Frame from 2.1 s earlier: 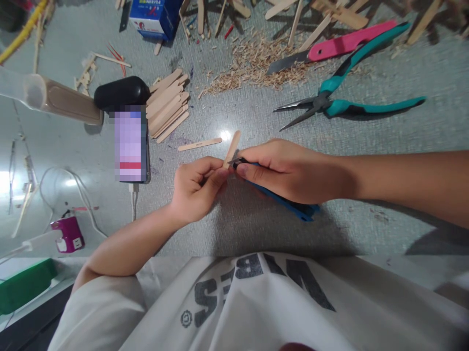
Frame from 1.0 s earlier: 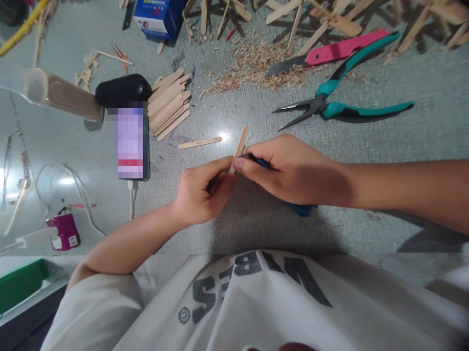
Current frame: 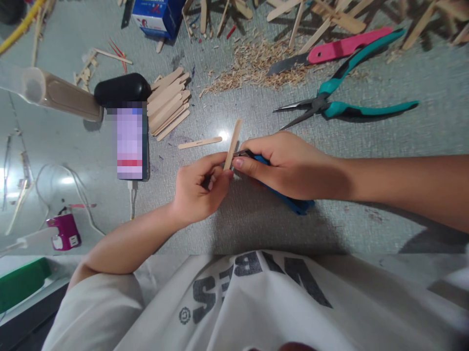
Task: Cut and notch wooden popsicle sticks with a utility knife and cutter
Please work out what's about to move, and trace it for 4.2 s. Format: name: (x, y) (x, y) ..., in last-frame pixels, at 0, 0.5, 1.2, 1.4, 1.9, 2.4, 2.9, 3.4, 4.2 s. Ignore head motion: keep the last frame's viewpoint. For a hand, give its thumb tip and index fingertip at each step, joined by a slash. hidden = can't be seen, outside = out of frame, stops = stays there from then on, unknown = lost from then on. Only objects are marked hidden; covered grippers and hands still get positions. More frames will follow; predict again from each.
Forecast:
blue utility knife: (274, 183) (275, 184) (277, 189) (281, 192) (286, 200) (280, 195) (279, 193) stops
left hand: (234, 171)/(240, 164) (234, 169)/(240, 164) (232, 169)/(238, 164) (233, 170)/(238, 165) (233, 173)/(238, 172) (239, 162)/(231, 179) (243, 163)/(232, 178) (243, 160)/(232, 174) (239, 161)/(233, 172)
right hand: (227, 163)/(254, 174) (239, 164)/(257, 176) (235, 159)/(254, 178) (235, 160)/(254, 182) (234, 162)/(253, 188) (231, 164)/(246, 186) (233, 165)/(247, 187) (235, 163)/(243, 181) (233, 161)/(242, 181)

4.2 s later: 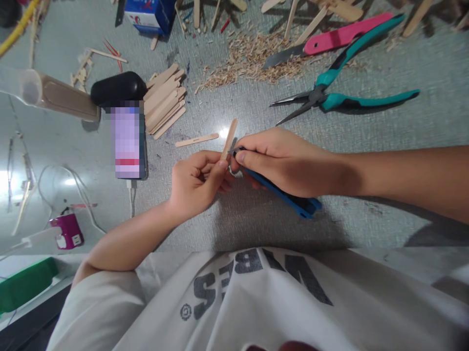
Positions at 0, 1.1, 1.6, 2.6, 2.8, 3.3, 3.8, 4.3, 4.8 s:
left hand: (235, 157)/(230, 169) (240, 161)/(228, 175) (240, 158)/(229, 172) (235, 164)/(231, 174) (235, 166)/(231, 176) (235, 158)/(227, 174) (237, 158)/(227, 173) (233, 168)/(230, 177) (236, 159)/(225, 176)
right hand: (230, 157)/(239, 178) (223, 162)/(243, 184) (230, 157)/(247, 180) (221, 156)/(252, 187) (225, 160)/(253, 189) (225, 153)/(251, 181) (228, 158)/(243, 181) (225, 161)/(258, 188) (227, 154)/(252, 183)

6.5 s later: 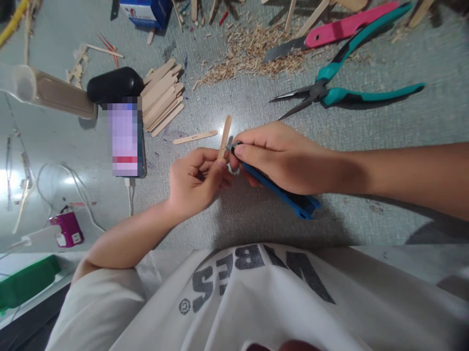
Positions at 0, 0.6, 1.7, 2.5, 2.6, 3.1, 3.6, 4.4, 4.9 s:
blue utility knife: (274, 185) (273, 186) (277, 189) (271, 181) (270, 181) (270, 180) (272, 185) (279, 195) (276, 189)
left hand: (231, 155)/(229, 168) (232, 159)/(230, 164) (231, 160)/(229, 181) (234, 160)/(229, 172) (233, 158)/(227, 169) (233, 159)/(229, 171) (231, 157)/(230, 170) (231, 162)/(231, 176) (236, 161)/(231, 177)
right hand: (230, 153)/(238, 174) (230, 151)/(243, 176) (230, 155)/(251, 177) (230, 151)/(246, 174) (229, 152)/(244, 173) (231, 145)/(241, 169) (230, 157)/(243, 179) (228, 159)/(246, 184) (227, 158)/(246, 183)

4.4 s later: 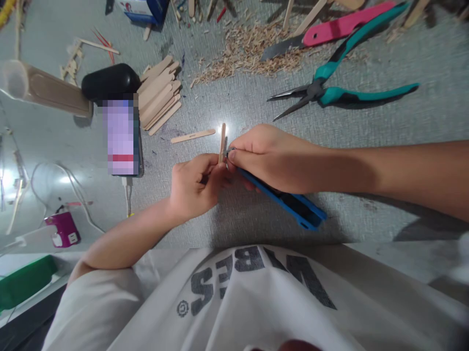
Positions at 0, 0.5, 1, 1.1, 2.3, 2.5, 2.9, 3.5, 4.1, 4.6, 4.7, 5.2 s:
wooden popsicle stick: (222, 148) (224, 146) (221, 142) (223, 144) (224, 141) (223, 143) (225, 143) (223, 138) (224, 140) stops
blue utility knife: (277, 194) (273, 188) (271, 187) (272, 187) (267, 184) (268, 187) (270, 187) (268, 186) (271, 188) (274, 189) (275, 188) (278, 191)
left hand: (229, 161)/(229, 175) (234, 160)/(229, 176) (236, 156)/(226, 168) (235, 157)/(227, 170) (234, 155)/(227, 168) (235, 155)/(227, 168) (238, 154)/(226, 169) (236, 152)/(227, 161) (235, 153)/(229, 163) stops

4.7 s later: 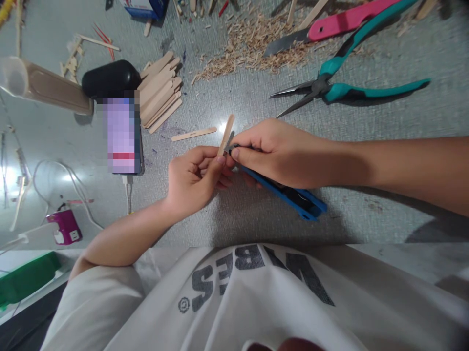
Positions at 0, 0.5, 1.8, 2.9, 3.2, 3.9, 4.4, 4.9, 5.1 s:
left hand: (234, 151)/(229, 164) (234, 151)/(227, 164) (239, 153)/(222, 164) (232, 164)/(231, 170) (234, 158)/(229, 168) (233, 154)/(226, 166) (233, 155)/(227, 164) (234, 155)/(225, 172) (235, 157)/(225, 174)
right hand: (230, 159)/(244, 177) (227, 160)/(245, 178) (223, 154)/(243, 179) (224, 160)/(248, 185) (229, 155)/(258, 183) (228, 155)/(246, 177) (229, 156)/(246, 170) (225, 156)/(246, 179) (220, 158)/(243, 181)

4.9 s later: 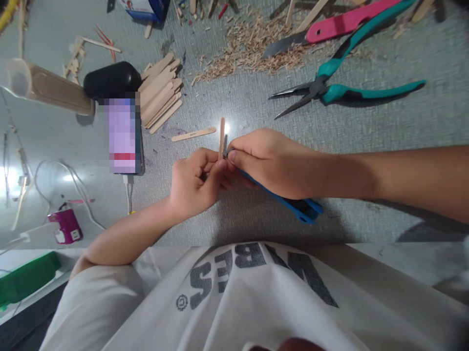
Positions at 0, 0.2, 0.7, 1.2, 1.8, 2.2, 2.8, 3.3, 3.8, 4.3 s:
wooden popsicle stick: (221, 143) (222, 143) (222, 140) (221, 139) (228, 145) (222, 140) (229, 141) (225, 140) (215, 150) (198, 147)
blue utility knife: (273, 192) (276, 192) (276, 188) (273, 186) (279, 189) (278, 187) (272, 182) (269, 176) (272, 158) (259, 182)
left hand: (233, 155)/(224, 172) (234, 157)/(225, 174) (236, 156)/(222, 168) (231, 154)/(222, 167) (229, 161)/(229, 168) (230, 154)/(225, 167) (222, 152)/(226, 160) (227, 154)/(227, 161) (209, 151)/(216, 152) (224, 153)/(229, 157)
right hand: (225, 156)/(245, 179) (220, 158)/(242, 180) (221, 155)/(244, 180) (222, 154)/(245, 179) (223, 162)/(248, 182) (228, 154)/(255, 181) (222, 158)/(248, 177) (222, 152)/(239, 168) (226, 144)/(244, 147) (198, 159)/(239, 174)

